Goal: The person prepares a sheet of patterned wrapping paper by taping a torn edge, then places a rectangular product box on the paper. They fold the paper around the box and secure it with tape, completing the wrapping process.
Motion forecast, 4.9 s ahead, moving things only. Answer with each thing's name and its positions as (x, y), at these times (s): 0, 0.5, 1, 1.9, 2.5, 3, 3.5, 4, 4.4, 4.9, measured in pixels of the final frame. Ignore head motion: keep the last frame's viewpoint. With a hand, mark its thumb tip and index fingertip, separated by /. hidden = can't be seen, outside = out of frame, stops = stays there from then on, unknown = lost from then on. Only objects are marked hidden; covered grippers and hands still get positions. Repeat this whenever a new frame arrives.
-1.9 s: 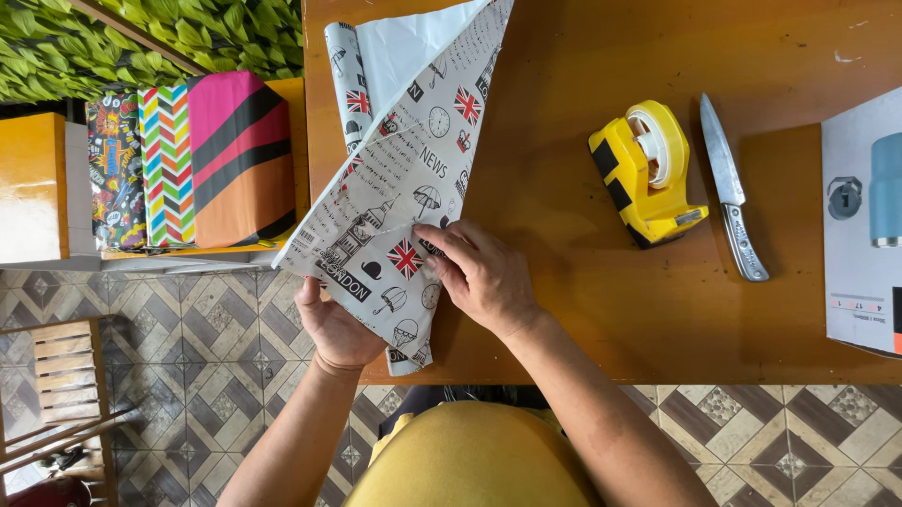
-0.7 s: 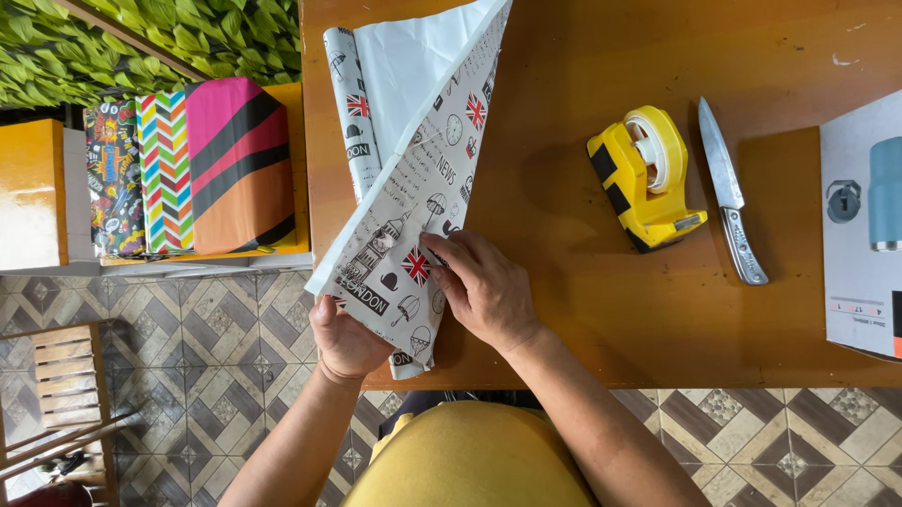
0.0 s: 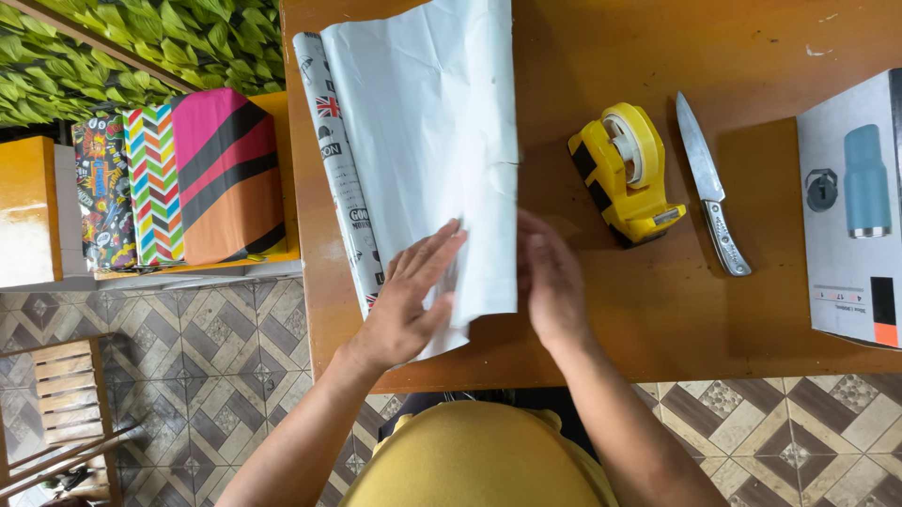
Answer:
London-print wrapping paper roll: (420, 176) (441, 164) stops
left hand: (454, 308)/(456, 242) (472, 300)/(470, 238) (469, 278)/(480, 231) (462, 229)/(486, 189) (462, 254)/(476, 210) (470, 257)/(475, 206) (472, 242)/(477, 207) (641, 244)/(634, 212) (638, 238)/(631, 214) (637, 238)/(626, 215)
right hand: (536, 236)/(510, 211) (501, 251)/(485, 223) (505, 257)/(495, 231) (537, 252)/(535, 223) (492, 270)/(480, 256) (494, 268)/(484, 249) (683, 187)/(681, 194) (651, 195)/(645, 206) (673, 217)/(673, 219) (660, 235)/(653, 240)

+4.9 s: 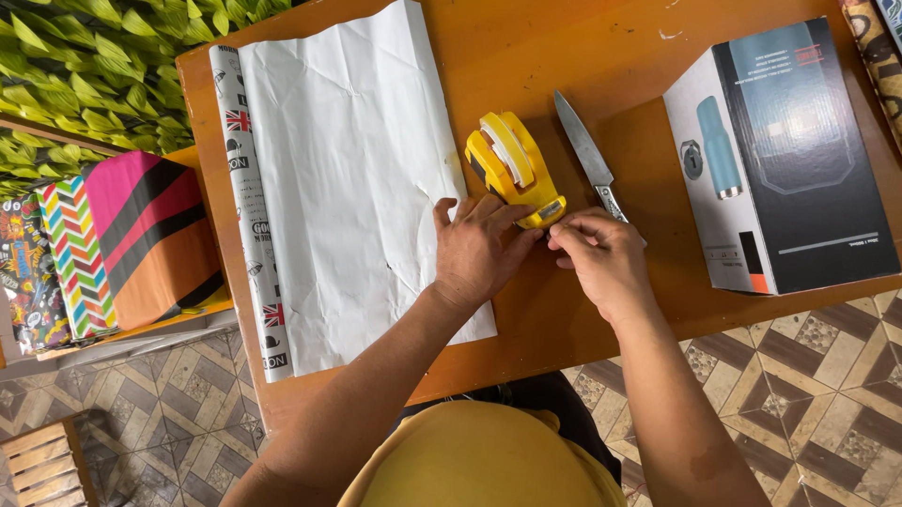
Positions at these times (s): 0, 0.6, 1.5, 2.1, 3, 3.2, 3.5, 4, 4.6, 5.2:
London-print wrapping paper roll: (352, 190) (352, 190) (352, 190) (352, 190) (352, 190) (352, 190) (352, 190) (352, 190) (352, 190) (294, 211)
yellow tape dispenser: (512, 169) (496, 185) stops
piece of clear tape: (548, 230) (494, 272) (387, 309) (392, 291) (393, 279) (394, 280) (389, 282) (389, 282) hidden hidden
left hand: (534, 235)/(522, 215) (488, 258)/(502, 257) (373, 300)/(375, 303) (379, 281)/(374, 286) (384, 269)/(367, 261) (385, 270)/(356, 248) (385, 270)/(361, 247) (379, 257)/(360, 246) (397, 322)/(378, 276) (296, 355)/(335, 275)
right hand: (555, 228)/(552, 233) (515, 286)/(512, 294) (393, 314)/(403, 312) (400, 299)/(411, 307) (403, 282)/(423, 286) (408, 286)/(418, 276) (426, 303)/(407, 279) (419, 298)/(397, 269) (449, 282)/(499, 216) (382, 288)/(379, 206)

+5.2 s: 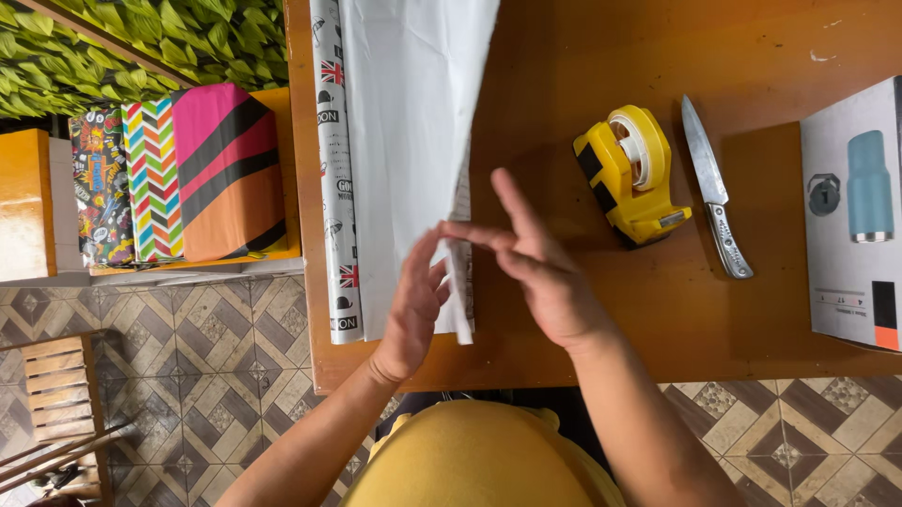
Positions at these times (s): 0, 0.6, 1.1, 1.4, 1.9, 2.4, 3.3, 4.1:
London-print wrapping paper roll: (402, 162) (405, 180) (445, 179) (468, 182) (461, 182) (462, 183) (453, 176) (461, 181)
left hand: (394, 309)/(430, 236) (383, 255)/(413, 224) (374, 273)/(379, 257) (384, 277)/(388, 277) (378, 277)/(384, 279) (379, 279)/(384, 283) (363, 248)/(373, 224) (350, 270)/(354, 271)
right hand: (498, 258)/(499, 173) (515, 265)/(498, 223) (468, 283)/(456, 247) (480, 285)/(437, 256) (480, 283)/(445, 263) (493, 265)/(473, 232) (530, 225)/(527, 170) (417, 269)/(411, 224)

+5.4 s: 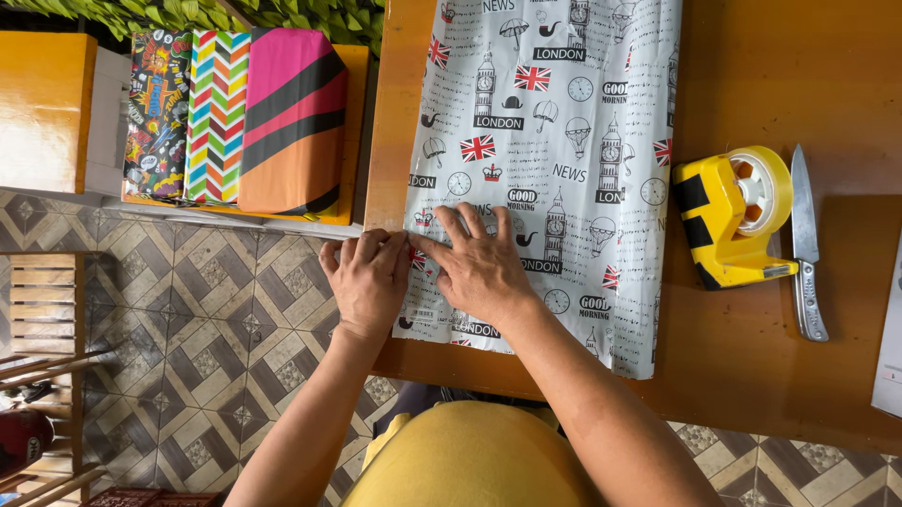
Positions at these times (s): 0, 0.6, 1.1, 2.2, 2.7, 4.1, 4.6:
London-print wrapping paper roll: (538, 176) (544, 171) (542, 172) (541, 169) (542, 168) (554, 168) (595, 165)
yellow tape dispenser: (731, 217) (731, 217) (731, 217) (731, 217) (731, 217) (769, 192) outside
left hand: (404, 245)/(401, 234) (403, 260)/(405, 239) (403, 259)/(400, 234) (406, 256)/(402, 232) (403, 269)/(396, 244) (595, 256)/(604, 225) (641, 255)/(645, 217)
right hand: (441, 273)/(417, 240) (448, 271)/(417, 222) (446, 268)/(416, 222) (445, 265)/(416, 223) (446, 262)/(414, 225) (732, 240)/(794, 220) outside

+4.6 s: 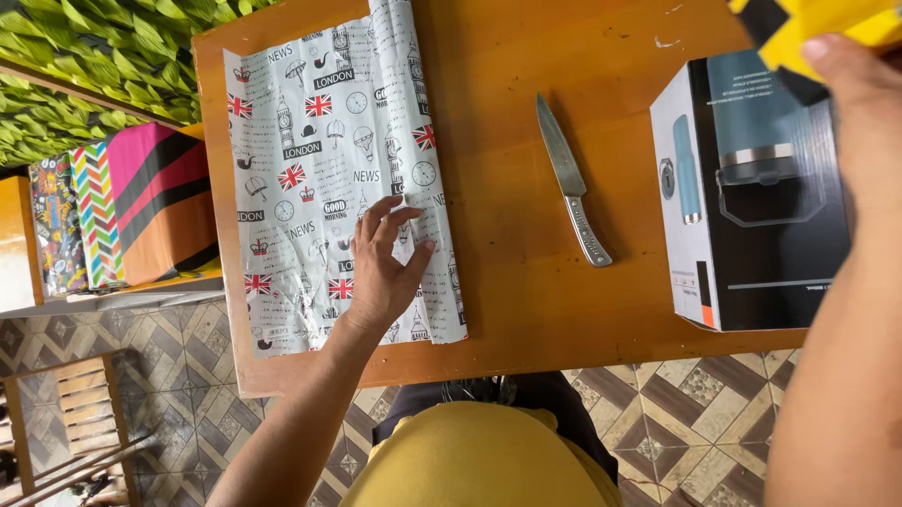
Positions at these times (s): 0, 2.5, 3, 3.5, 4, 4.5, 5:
London-print wrapping paper roll: (344, 186) (86, 128) (349, 127) (366, 174) (404, 214) (440, 218) (433, 214)
yellow tape dispenser: (817, 35) (793, 90) stops
kitchen knife: (571, 183) (571, 183) (571, 183) (579, 182) (611, 172) stops
left hand: (428, 247)/(415, 214) (159, 25)/(175, 24) (372, 252)/(377, 249) (366, 284)/(359, 271) (397, 298)/(384, 249) (421, 280)/(394, 229) (421, 283)/(390, 231)
right hand: (824, 58)/(838, 45) (435, 213)/(455, 144) (487, 233)/(480, 222) (576, 225)/(587, 187) (464, 266)/(465, 218) (515, 249)/(523, 206) (445, 267)/(445, 223)

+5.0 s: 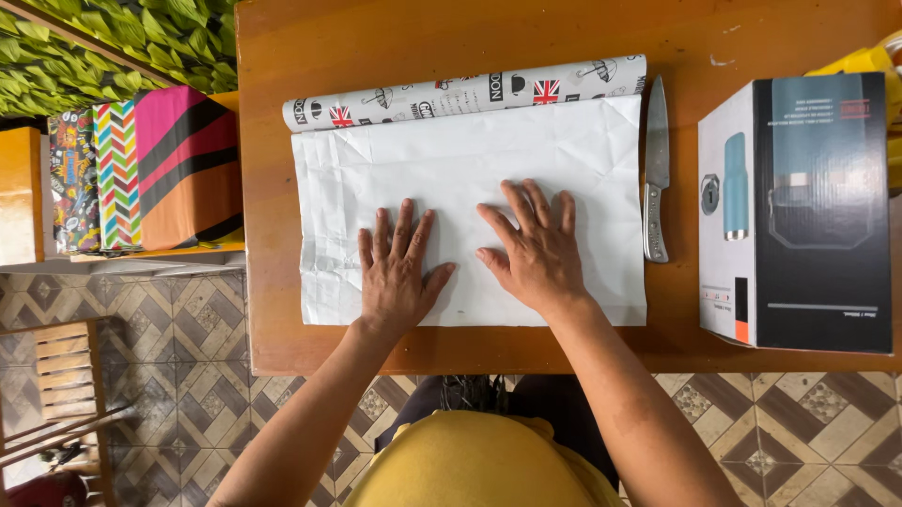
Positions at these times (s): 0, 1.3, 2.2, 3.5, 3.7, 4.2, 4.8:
London-print wrapping paper roll: (471, 200) (476, 173) (476, 185) (462, 203) (460, 213) (469, 202) (463, 184)
kitchen knife: (655, 172) (655, 172) (655, 172) (675, 5) (711, 22) (725, 50) hidden
left hand: (451, 268)/(424, 213) (426, 280)/(414, 219) (442, 195)/(417, 121) (419, 161)/(413, 122) (412, 166)/(407, 132) (426, 181)/(428, 157) (437, 239)/(443, 203)
right hand: (477, 254)/(482, 209) (486, 77)/(485, 17) (502, 109)/(495, 37) (666, 75)/(680, 19) (692, 56)/(705, 19) (618, 209)/(651, 153) (755, 270)/(855, 188)

